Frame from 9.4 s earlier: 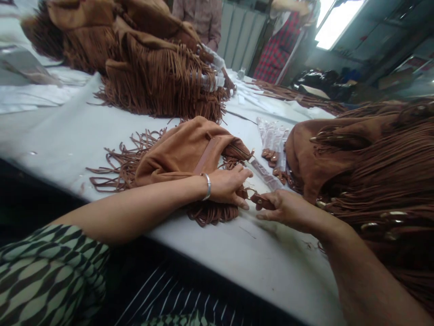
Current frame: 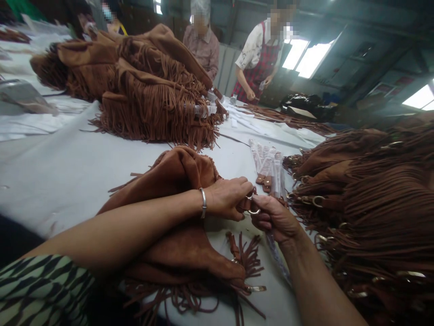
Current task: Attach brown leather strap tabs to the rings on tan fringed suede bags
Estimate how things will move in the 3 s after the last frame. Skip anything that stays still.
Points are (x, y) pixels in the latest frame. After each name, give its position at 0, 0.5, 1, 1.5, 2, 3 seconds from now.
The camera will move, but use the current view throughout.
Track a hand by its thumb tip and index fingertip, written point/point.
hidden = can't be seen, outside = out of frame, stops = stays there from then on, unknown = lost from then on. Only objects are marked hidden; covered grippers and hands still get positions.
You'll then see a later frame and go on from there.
plastic-wrapped brown leather strap: (273, 243) (257, 241) (278, 242) (279, 248) (281, 245) (275, 241)
left hand: (243, 214)/(248, 196) (246, 201)/(241, 191) (248, 211)/(255, 194) (248, 201)/(256, 188) (245, 207)/(250, 197) (243, 210)/(240, 202)
right hand: (253, 196)/(254, 204) (252, 189)/(252, 195) (255, 195)/(255, 200) (261, 199)/(254, 209) (256, 197)/(251, 201) (251, 197)/(246, 201)

